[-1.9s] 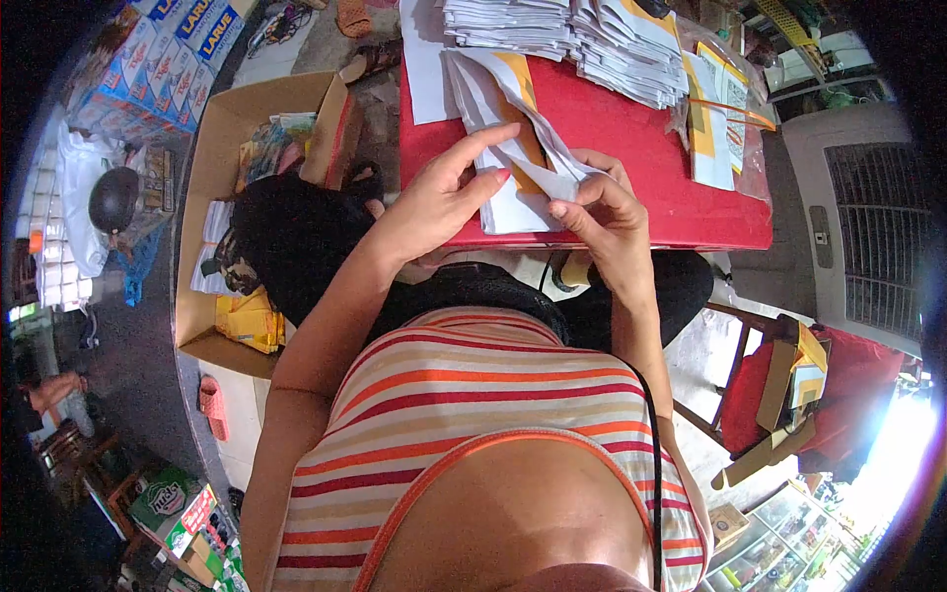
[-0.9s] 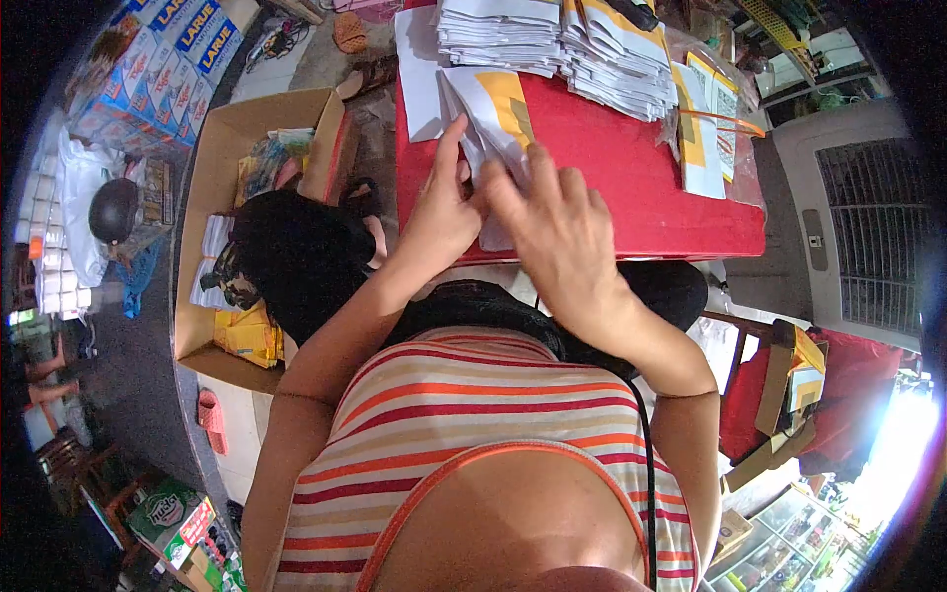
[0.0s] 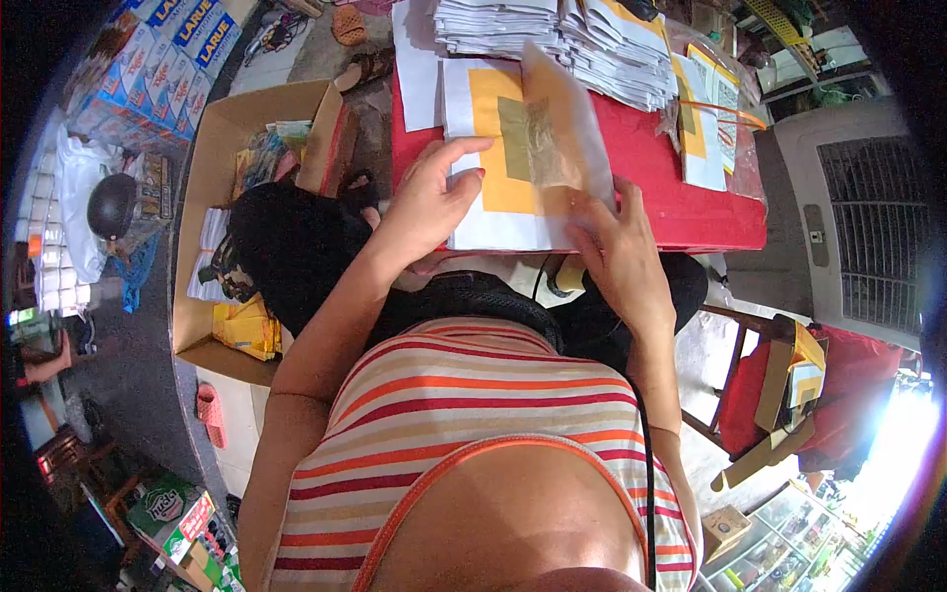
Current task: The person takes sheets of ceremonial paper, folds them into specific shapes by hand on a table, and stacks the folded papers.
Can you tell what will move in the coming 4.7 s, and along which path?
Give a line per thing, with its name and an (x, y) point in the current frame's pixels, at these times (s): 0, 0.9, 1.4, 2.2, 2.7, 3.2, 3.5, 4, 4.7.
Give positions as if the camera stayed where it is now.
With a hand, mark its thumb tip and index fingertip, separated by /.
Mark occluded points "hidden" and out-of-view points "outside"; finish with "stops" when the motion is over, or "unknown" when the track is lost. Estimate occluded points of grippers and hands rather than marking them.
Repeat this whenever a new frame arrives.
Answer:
white and gold ceremonial paper sheet: (555, 148) (537, 149) (528, 157) (534, 150) (535, 139) (534, 136) (534, 135) (536, 136) (591, 175)
bundle of white and gold ceremonial papers: (500, 145) (489, 144) (485, 143) (453, 129) stops
left hand: (478, 174)/(485, 148) (450, 157)/(443, 130) (470, 201)/(485, 142) (487, 194)/(491, 169) (558, 254)/(568, 200) (558, 248)/(566, 191) (562, 260)/(572, 200) (569, 247)/(567, 198) (589, 187)/(606, 161)
right hand: (583, 232)/(576, 192) (593, 248)/(573, 216) (605, 249)/(586, 216) (609, 205)/(608, 196) (599, 180)/(610, 179) (595, 174)/(612, 175) (593, 174)/(612, 161) (577, 107)/(589, 101) (636, 208)/(653, 195)

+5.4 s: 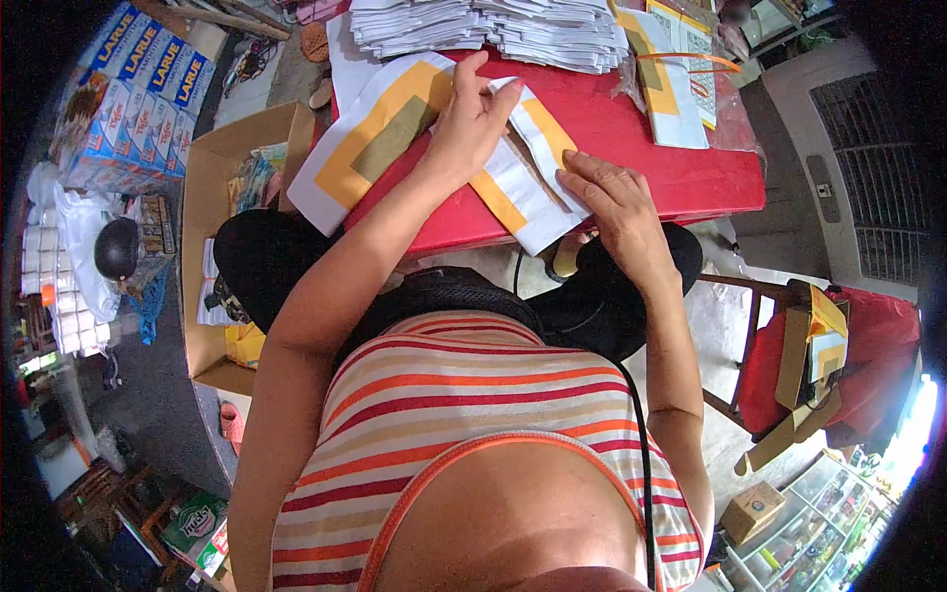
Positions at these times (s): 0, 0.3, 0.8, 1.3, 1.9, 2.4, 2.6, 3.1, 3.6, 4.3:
white and gold ceremonial paper sheet: (524, 166) (520, 163) (519, 166) (524, 168) (514, 171) (530, 147) (546, 108) outside outside outside
left hand: (511, 89)/(497, 64) (504, 102)/(513, 81) (546, 139)/(555, 116) (539, 138)/(548, 104) (543, 139)/(548, 98) (518, 163)/(527, 117) (489, 135)/(497, 117) outside outside (343, 86)/(335, 69)
right hand: (593, 205)/(569, 172) (593, 211)/(569, 179) (589, 215)/(565, 181) (574, 225)/(564, 186) (565, 240)/(538, 191) (606, 170)/(595, 151) (631, 108)/(625, 109) outside outside outside

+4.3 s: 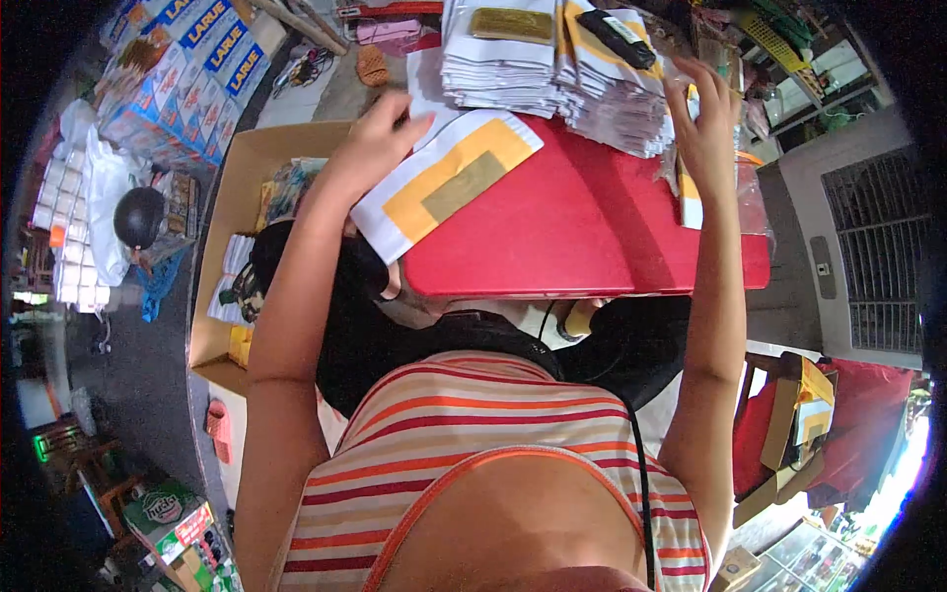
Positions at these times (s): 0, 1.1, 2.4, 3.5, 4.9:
bundle of white and gold ceremonial papers: (451, 182) (494, 194) (515, 200) stops
left hand: (427, 126)/(418, 106) (501, 236)/(504, 218) (520, 249)/(515, 215) (508, 230)/(513, 213) (518, 244)/(539, 207)
right hand: (666, 83)/(677, 60) (495, 284)/(530, 228) (497, 290)/(546, 228) (545, 252)/(550, 239) (543, 276)/(554, 269)

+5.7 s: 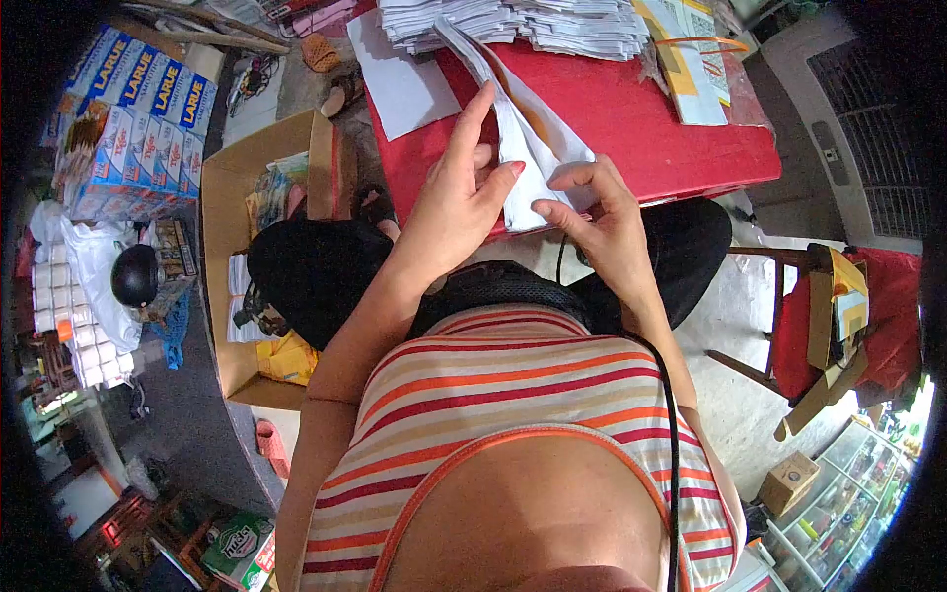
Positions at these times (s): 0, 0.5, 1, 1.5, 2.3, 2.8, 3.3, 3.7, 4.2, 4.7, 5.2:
white and gold ceremonial paper sheet: (542, 130) (541, 128) (530, 139) (528, 129) (515, 138) (508, 145) (517, 141) (525, 133) (519, 127) stops
bundle of white and gold ceremonial papers: (507, 133) (507, 131) (483, 136) (486, 135) (467, 135) (444, 142) (434, 140) stops
left hand: (513, 166)/(488, 90) (511, 168)/(488, 94) (497, 165)/(441, 88) (511, 178)/(449, 89) (512, 234)/(492, 172) (407, 258)/(435, 182) (510, 252)/(521, 196) (513, 209)/(517, 157) (557, 235)/(550, 175) (561, 237)/(556, 181) (563, 237)/(560, 176)
right hand: (537, 209)/(555, 188) (546, 196)/(554, 187) (544, 205)/(562, 169) (558, 168)/(560, 147) (588, 230)/(564, 189) (600, 219)/(568, 192) (604, 201)/(592, 181) (593, 158)/(602, 157) (586, 150)/(601, 146) (575, 160)/(598, 128) (567, 97)/(594, 63)

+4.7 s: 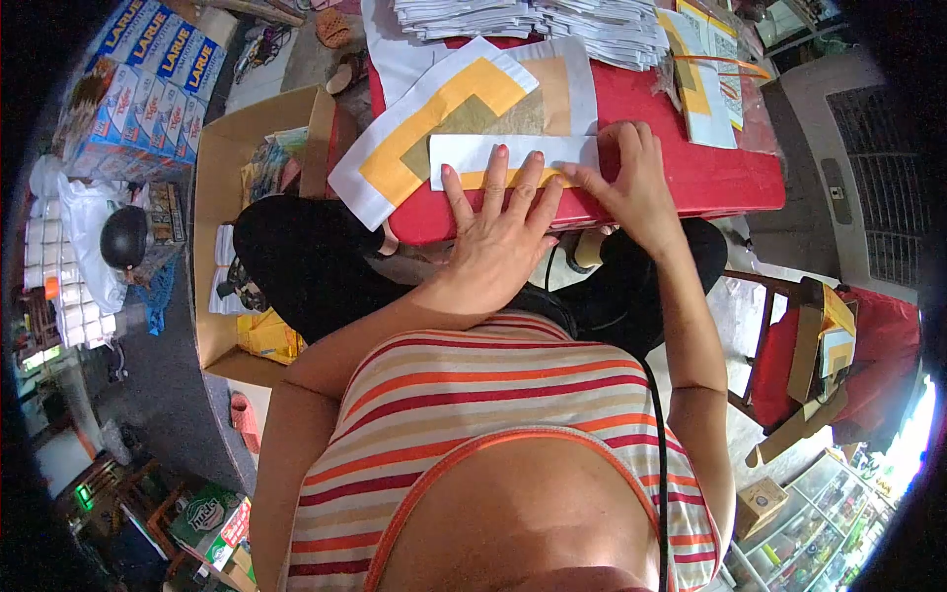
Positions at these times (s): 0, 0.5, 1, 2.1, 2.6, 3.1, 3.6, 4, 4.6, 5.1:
white and gold ceremonial paper sheet: (522, 124) (521, 120) (570, 141) (581, 167) (574, 169) stops
left hand: (551, 243)/(553, 185) (553, 243)/(558, 180) (580, 231)/(567, 201) (560, 96)/(540, 68) (557, 124)/(581, 103) (600, 145)/(582, 113) (596, 144)/(592, 106) (602, 141)/(593, 102) (608, 159)/(603, 110) (599, 146)/(608, 110)
right hand: (575, 165)/(604, 136) (576, 100)/(608, 70) (633, 143)/(643, 126) (649, 212)/(633, 181) (640, 219)/(621, 189) (631, 242)/(630, 201) (629, 224)/(625, 186) (642, 230)/(627, 194) (636, 230)/(623, 197) (619, 235)/(607, 198)

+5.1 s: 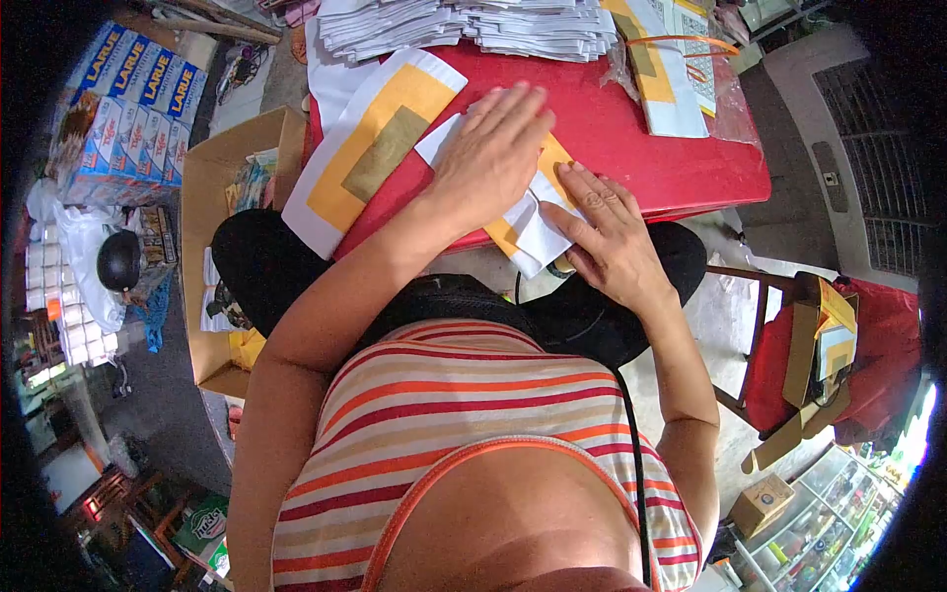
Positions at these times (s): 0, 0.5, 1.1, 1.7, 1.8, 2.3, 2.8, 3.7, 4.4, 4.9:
white and gold ceremonial paper sheet: (511, 181) (510, 178) (512, 181) (510, 184) (510, 185) (511, 183) (513, 171) outside outside outside
left hand: (540, 150)/(547, 109) (550, 159)/(547, 133) (538, 151)/(535, 135) (537, 147)/(521, 108) (534, 144)/(511, 99) (524, 132)/(516, 90) (543, 159)/(541, 137) outside outside outside
right hand: (571, 244)/(549, 206) (570, 243)/(549, 211) (573, 235)/(560, 182) (575, 238)/(555, 193) (578, 246)/(564, 201) (565, 241)/(520, 212) (583, 225)/(565, 197) outside outside outside

